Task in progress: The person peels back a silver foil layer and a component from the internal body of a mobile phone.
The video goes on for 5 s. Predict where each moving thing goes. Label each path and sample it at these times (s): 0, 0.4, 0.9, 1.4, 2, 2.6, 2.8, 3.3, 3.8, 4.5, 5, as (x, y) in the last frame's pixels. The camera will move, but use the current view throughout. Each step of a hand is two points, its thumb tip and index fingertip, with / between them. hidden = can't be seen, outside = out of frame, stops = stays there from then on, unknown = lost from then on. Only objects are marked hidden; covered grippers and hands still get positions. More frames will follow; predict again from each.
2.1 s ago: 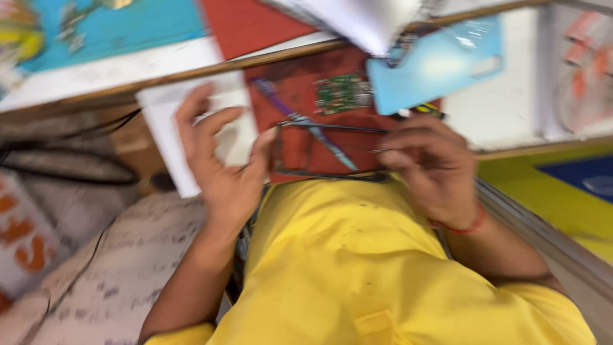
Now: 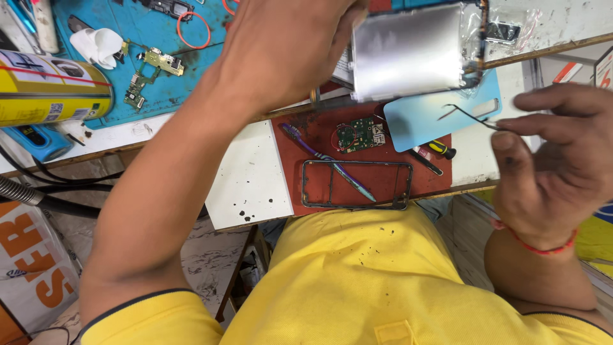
blue phone midframe with silver foil: (400, 52) (387, 226) (380, 243) (378, 247) (382, 243) (381, 246) stops
thin black flex cable with copper branch: (469, 116) (400, 199) (382, 226) (380, 229) (373, 223) (373, 229) (373, 230) (374, 234) (373, 235) (377, 231) hidden
left hand: (353, 17)/(351, 8) (356, 198)/(354, 194) (351, 212)/(355, 206) (351, 213)/(353, 208) (347, 218)/(345, 214) (354, 220)/(351, 216) (353, 220)/(350, 218) (352, 226)/(351, 221) (354, 222)/(348, 220) (354, 220)/(354, 216) (357, 222)/(357, 217)
right hand: (498, 136)/(510, 132) (432, 205)/(431, 193) (400, 224)/(399, 217) (396, 226)/(396, 220) (389, 225)/(392, 217) (389, 230)/(393, 226) (389, 232)/(394, 226) (388, 235)/(391, 229) (389, 234)/(391, 228) (394, 230)/(396, 223) (543, 141)/(542, 132)

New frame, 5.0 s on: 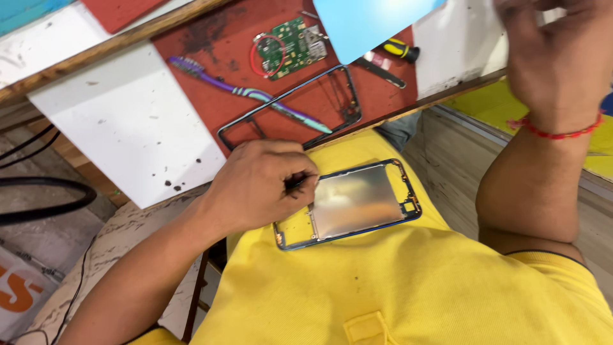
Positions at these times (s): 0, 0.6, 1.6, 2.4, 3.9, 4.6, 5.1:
left hand: (310, 185)/(308, 179) (314, 182)/(313, 175) (311, 178)/(306, 172) (300, 178)/(294, 173) (296, 186)/(293, 185) (302, 181)/(298, 179) (299, 184)/(293, 185)
right hand: (523, 27)/(521, 16) (592, 2)/outside (331, 175)/(328, 157) (323, 175)/(330, 166) (320, 178)/(326, 169) (319, 178)/(327, 168) (335, 171)/(331, 166)

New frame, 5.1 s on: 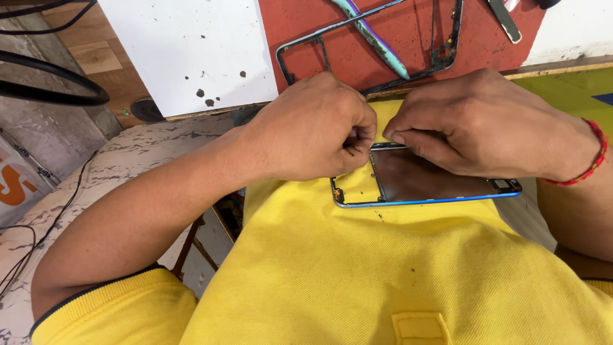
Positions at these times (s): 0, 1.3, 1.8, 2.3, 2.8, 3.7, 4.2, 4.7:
blue phone midframe with silver foil: (421, 174) (421, 175) (423, 174) (420, 173) (425, 175) (413, 187) (421, 183) (420, 182)
left hand: (358, 146)/(352, 146) (359, 150)/(351, 147) (357, 150)/(352, 148) (354, 146)/(347, 146) (359, 143)/(357, 139) (366, 155)/(354, 149) (372, 149)/(363, 144) (375, 149)/(365, 140)
right hand: (405, 141)/(401, 134) (398, 144)/(394, 137) (394, 152)/(391, 136) (403, 143)/(397, 132) (428, 141)/(410, 136) (418, 153)/(405, 147) (403, 147)/(391, 136) (398, 146)/(387, 133)

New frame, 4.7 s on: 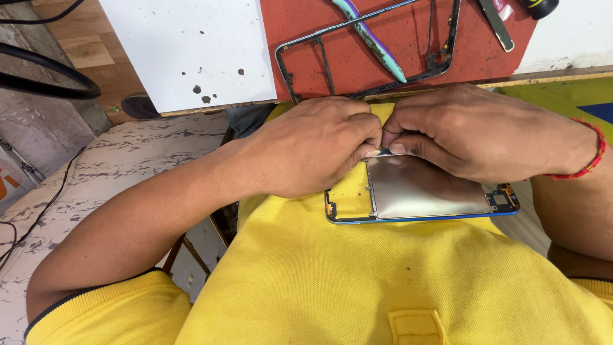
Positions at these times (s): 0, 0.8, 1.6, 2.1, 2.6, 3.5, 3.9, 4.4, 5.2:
left hand: (376, 154)/(366, 145) (377, 148)/(366, 142) (367, 154)/(359, 153) (372, 152)/(360, 149) (357, 152)/(363, 146) (363, 154)/(357, 152) (362, 153)/(355, 153) stops
right hand: (398, 151)/(386, 138) (393, 155)/(398, 139) (398, 154)/(396, 141) (395, 154)/(404, 141) (396, 155)/(398, 145) (398, 154)/(397, 144) (399, 154)/(398, 143) stops

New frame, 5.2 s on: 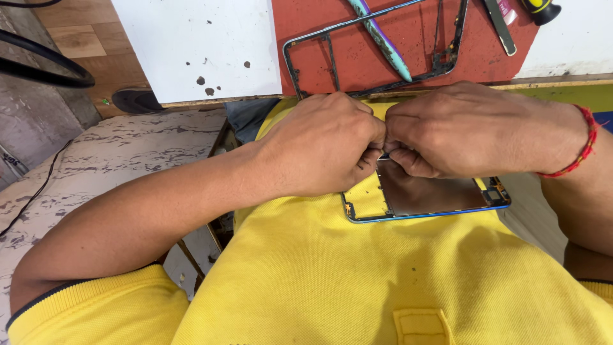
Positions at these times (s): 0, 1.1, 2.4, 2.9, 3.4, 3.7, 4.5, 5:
blue phone midframe with silver foil: (422, 187) (426, 185) (436, 173) (451, 157) (460, 151) (460, 145) (464, 139) (466, 122)
thin black flex cable with copper branch: hidden hidden hidden hidden hidden outside outside (577, 84)
left hand: (369, 153)/(360, 153) (371, 151)/(364, 151) (363, 138)/(364, 132) (372, 114)/(374, 109) (392, 104)/(397, 99) (398, 101)/(399, 96) (393, 97)/(398, 92) (401, 84)/(405, 75)
right hand: (401, 161)/(410, 142) (409, 161)/(402, 141) (442, 139)/(425, 128) (543, 102)/(535, 92) outside outside outside (506, 182)/(530, 175)

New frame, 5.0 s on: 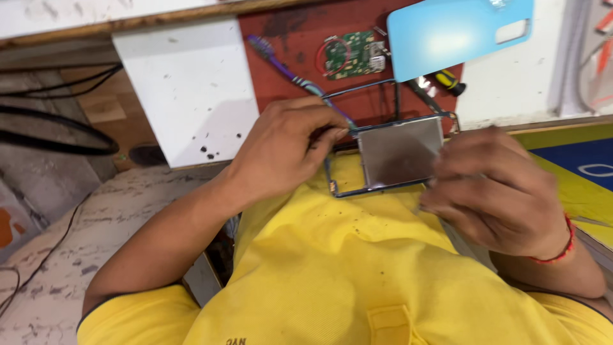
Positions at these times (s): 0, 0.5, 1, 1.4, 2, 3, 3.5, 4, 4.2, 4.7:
blue phone midframe with silver foil: (391, 155) (383, 163) (379, 165) (383, 166) (384, 168) (383, 171) (385, 173) (383, 178) (382, 180) (384, 184)
thin black flex cable with copper branch: (466, 122) (370, 148) (388, 197) (387, 155) (384, 158) (371, 147) (372, 145) (372, 151) (372, 153) (373, 158)
left hand: (340, 131)/(343, 125) (337, 137)/(338, 131) (336, 137)/(339, 134) (338, 139)/(341, 133) (341, 140)/(343, 132) (344, 143)/(343, 141) (343, 144)/(342, 142) (340, 147)/(344, 146) (336, 150)/(340, 147) (341, 154)/(341, 152)
right hand: (423, 197)/(434, 189) (388, 148)/(385, 140) (416, 196)/(415, 189) (410, 160)/(410, 147) (406, 162)/(412, 157) (387, 149)/(391, 142) (389, 149)/(394, 140) (389, 155)/(397, 142) (389, 156)/(393, 142) (392, 162)/(391, 151)

